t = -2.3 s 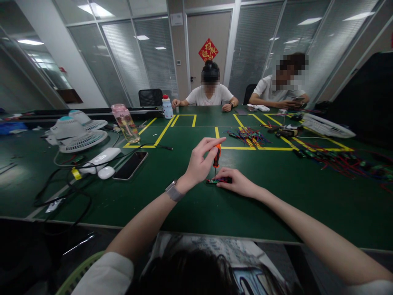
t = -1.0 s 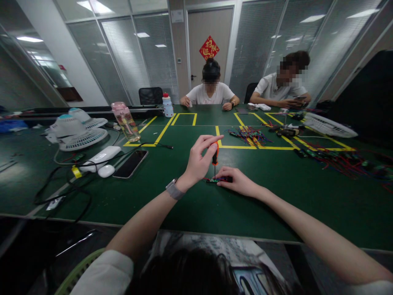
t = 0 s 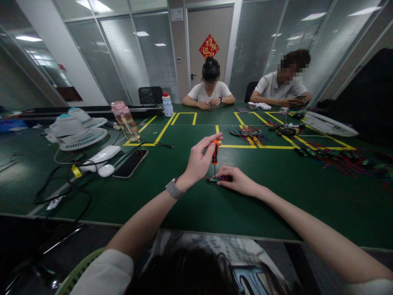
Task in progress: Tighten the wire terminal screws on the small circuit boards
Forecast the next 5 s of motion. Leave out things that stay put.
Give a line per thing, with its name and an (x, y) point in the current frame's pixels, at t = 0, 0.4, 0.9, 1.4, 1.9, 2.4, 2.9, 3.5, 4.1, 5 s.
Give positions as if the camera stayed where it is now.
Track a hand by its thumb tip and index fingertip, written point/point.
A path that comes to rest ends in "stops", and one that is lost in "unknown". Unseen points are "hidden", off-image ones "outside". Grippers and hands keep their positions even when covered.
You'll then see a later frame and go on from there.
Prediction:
left hand: (216, 144)/(225, 136) (215, 143)/(225, 137) (217, 144)/(225, 136) (217, 144)/(225, 136) (220, 146)/(225, 140) (222, 148)/(225, 143) (223, 148)/(224, 144) (216, 144)/(223, 139) (216, 144)/(226, 136) (218, 145)/(227, 137)

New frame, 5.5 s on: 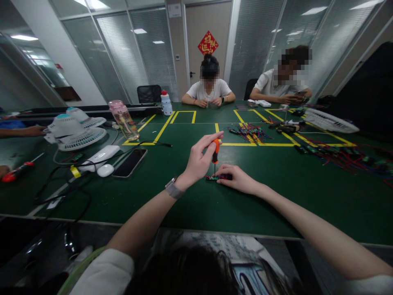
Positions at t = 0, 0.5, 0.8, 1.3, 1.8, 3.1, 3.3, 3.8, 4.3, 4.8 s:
left hand: (215, 143)/(226, 135) (216, 143)/(226, 136) (220, 146)/(226, 141) (218, 144)/(226, 138) (216, 143)/(226, 137) (218, 144)/(227, 134) (225, 149)/(227, 140) (222, 148)/(227, 138) (219, 145)/(227, 136) (217, 144)/(226, 133)

